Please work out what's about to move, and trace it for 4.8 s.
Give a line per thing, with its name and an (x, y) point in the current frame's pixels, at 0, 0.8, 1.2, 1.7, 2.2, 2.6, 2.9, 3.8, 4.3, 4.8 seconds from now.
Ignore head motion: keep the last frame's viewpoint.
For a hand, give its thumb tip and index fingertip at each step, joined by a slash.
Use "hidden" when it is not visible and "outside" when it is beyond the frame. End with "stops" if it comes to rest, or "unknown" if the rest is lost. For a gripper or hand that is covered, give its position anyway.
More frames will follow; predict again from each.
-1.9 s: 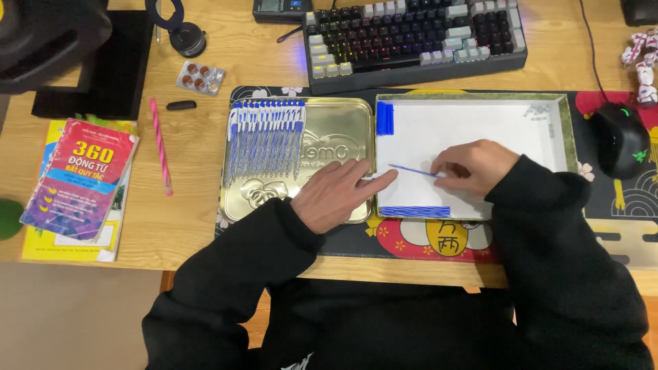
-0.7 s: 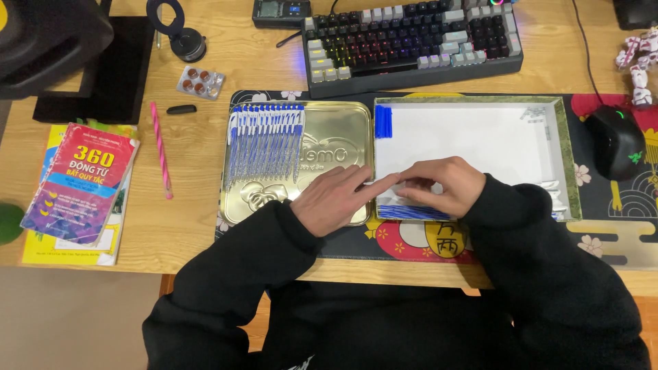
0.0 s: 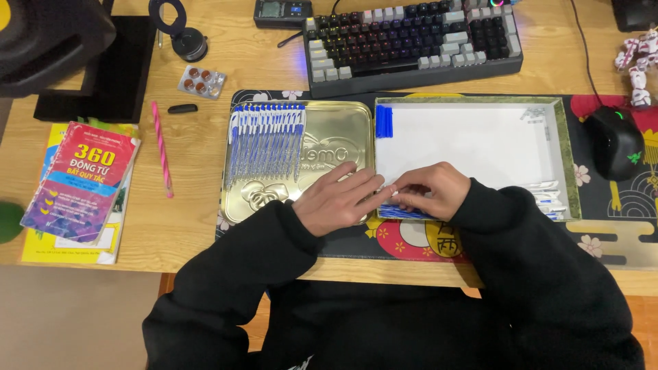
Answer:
clear and white pen barrel: (372, 192) (372, 188) (373, 190) (396, 199) (452, 180) (516, 188) (514, 189) hidden hidden hidden
left hand: (378, 190)/(390, 188) (363, 183)/(393, 180) (364, 184)/(394, 176) (383, 199)/(405, 181) (378, 194)/(401, 174) (378, 193)/(400, 174) (370, 190)/(399, 173) (362, 178)/(378, 157) (315, 151)/(312, 139) (319, 150)/(315, 135)
right hand: (397, 195)/(393, 192) (549, 105)/(555, 109) (533, 106)/(532, 104) (394, 204)/(395, 197) (481, 184)/(472, 172) (533, 196)/(518, 181) (542, 209)/(527, 199) (520, 198)/(512, 177) (396, 166)/(398, 166) (398, 162)/(400, 165)

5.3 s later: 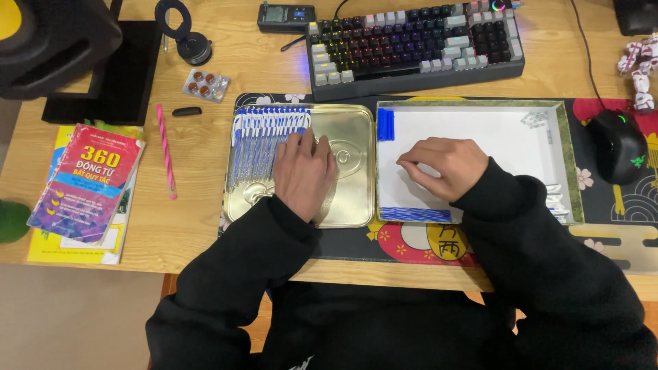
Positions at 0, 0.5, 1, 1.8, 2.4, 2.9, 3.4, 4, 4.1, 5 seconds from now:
blue and white clear ballpoint pen: (305, 144) (326, 151) (329, 169) (358, 172) (363, 168) (365, 173) (368, 170) (370, 170) (370, 170) (378, 175)
left hand: (329, 153)/(325, 142) (338, 155)/(340, 139) (338, 168)/(334, 162) (367, 170)/(379, 151) (364, 175)/(379, 148) (361, 180)/(380, 152) (361, 175)/(377, 147) (363, 178)/(382, 147) (363, 177)/(383, 148) (364, 177)/(394, 164)
right hand: (402, 162)/(403, 165) (402, 164)/(403, 166) (396, 173)/(396, 176) (367, 205)/(363, 202) (366, 207)/(362, 202) (366, 209)/(373, 210) (370, 206)/(378, 211) (368, 205)/(376, 213) (365, 207)/(375, 216) (401, 160)/(415, 190)

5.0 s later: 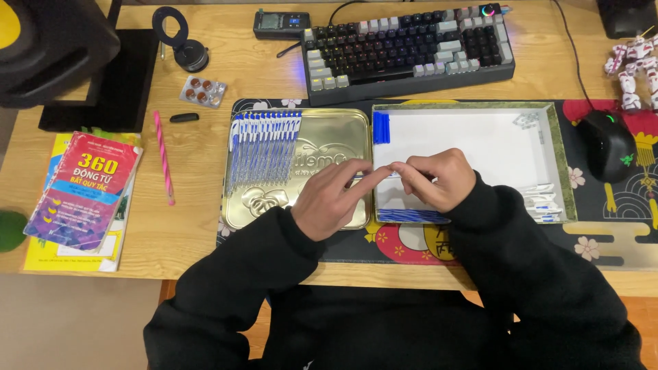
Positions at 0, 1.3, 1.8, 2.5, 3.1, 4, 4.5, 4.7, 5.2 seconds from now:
blue and white clear ballpoint pen: (374, 177) (351, 170) stops
blue pen plunger: hidden (399, 147) (391, 134) (386, 127) stops
left hand: (360, 179)/(390, 166) (348, 172)/(373, 151) (351, 174)/(374, 153) (353, 175)/(374, 153) stops
right hand: (397, 162)/(411, 191) (407, 161)/(403, 144) (397, 154)/(394, 136) (390, 141)/(387, 129) (388, 140)/(386, 122) (388, 142)/(384, 121) (392, 145)/(386, 125) stops

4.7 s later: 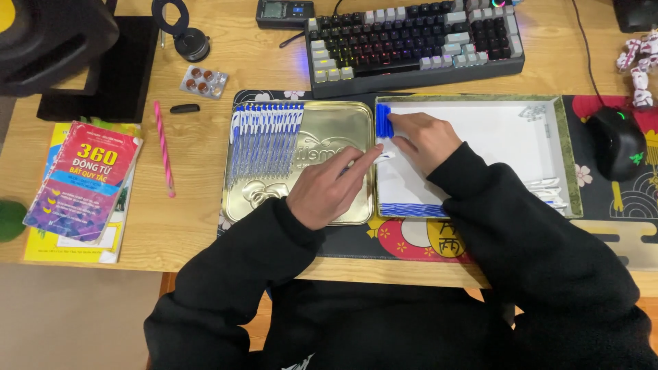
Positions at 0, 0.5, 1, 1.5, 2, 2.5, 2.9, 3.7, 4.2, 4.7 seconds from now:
blue and white clear ballpoint pen: (359, 166) (358, 166) (358, 167) (359, 164) (360, 168) (361, 179) stops
blue ink refill: hidden hidden hidden hidden hidden (415, 174) (434, 172) (414, 202) stops
left hand: (361, 169)/(380, 149) (361, 169)/(380, 149) (360, 170)/(379, 150) (360, 167)/(381, 166) (362, 170)/(390, 164) (344, 176)/(396, 170) (344, 177)/(394, 170) (358, 180)/(397, 173) (363, 183)/(398, 172) (374, 179)/(390, 180)
right hand: (396, 138)/(391, 119) (395, 137)/(389, 120) (396, 139)/(393, 118) (399, 178)/(392, 163) (399, 174)/(394, 173) (452, 176)/(441, 172) (473, 175)/(462, 168) (412, 206)/(407, 198) (405, 200)/(406, 196) (395, 193)/(389, 187)

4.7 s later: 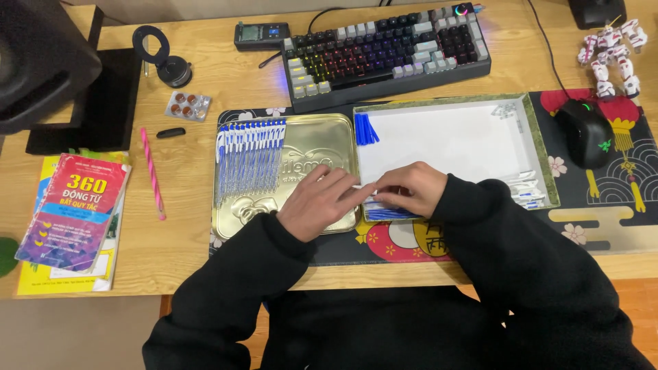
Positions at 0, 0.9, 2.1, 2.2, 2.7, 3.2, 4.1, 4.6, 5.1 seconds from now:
blue and white clear ballpoint pen: (344, 190) (343, 187) (378, 204) (402, 197) (504, 181) (495, 182) hidden hidden hidden
left hand: (355, 186)/(370, 186) (353, 185)/(369, 187) (377, 215)/(386, 186) (372, 210)/(379, 179) (364, 198)/(378, 181) (361, 197)/(375, 181) (352, 196)/(373, 178) stops
right hand: (378, 198)/(372, 193) (437, 152)/(434, 143) (397, 202)/(389, 201) (429, 190)/(419, 188) (530, 200)/(513, 193) (522, 204)/(505, 187) (380, 219)/(365, 198) (385, 221)/(364, 194) (388, 214)/(381, 205)

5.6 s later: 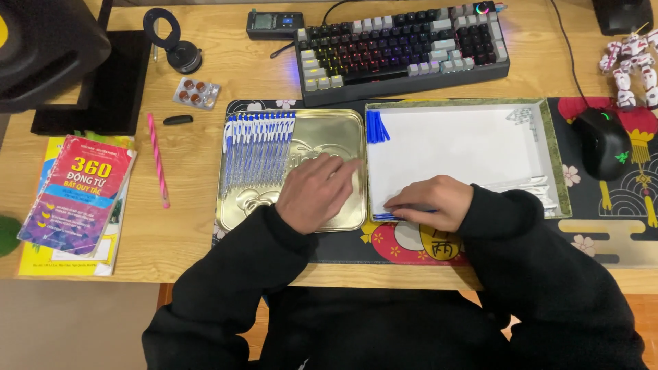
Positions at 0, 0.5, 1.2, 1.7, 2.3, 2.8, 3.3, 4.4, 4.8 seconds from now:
blue and white clear ballpoint pen: (287, 150) (287, 150) (288, 150) (296, 151) (311, 154) (313, 161) (348, 164) (369, 169) (367, 167)
left hand: (349, 178)/(359, 163) (298, 147)/(292, 137) (305, 147)/(294, 151) (307, 149)/(299, 145) (317, 161)/(314, 150) (314, 167)/(310, 156) (349, 170)/(355, 155) (366, 183)/(370, 160) (362, 179)/(369, 158)
right hand: (396, 215)/(388, 209) (396, 208)/(389, 201) (396, 209)/(389, 202) (395, 208)/(388, 203) (397, 208)/(391, 202) (396, 215)/(387, 208) (384, 204)/(374, 201) (368, 215)/(373, 216) (369, 216)/(372, 217)

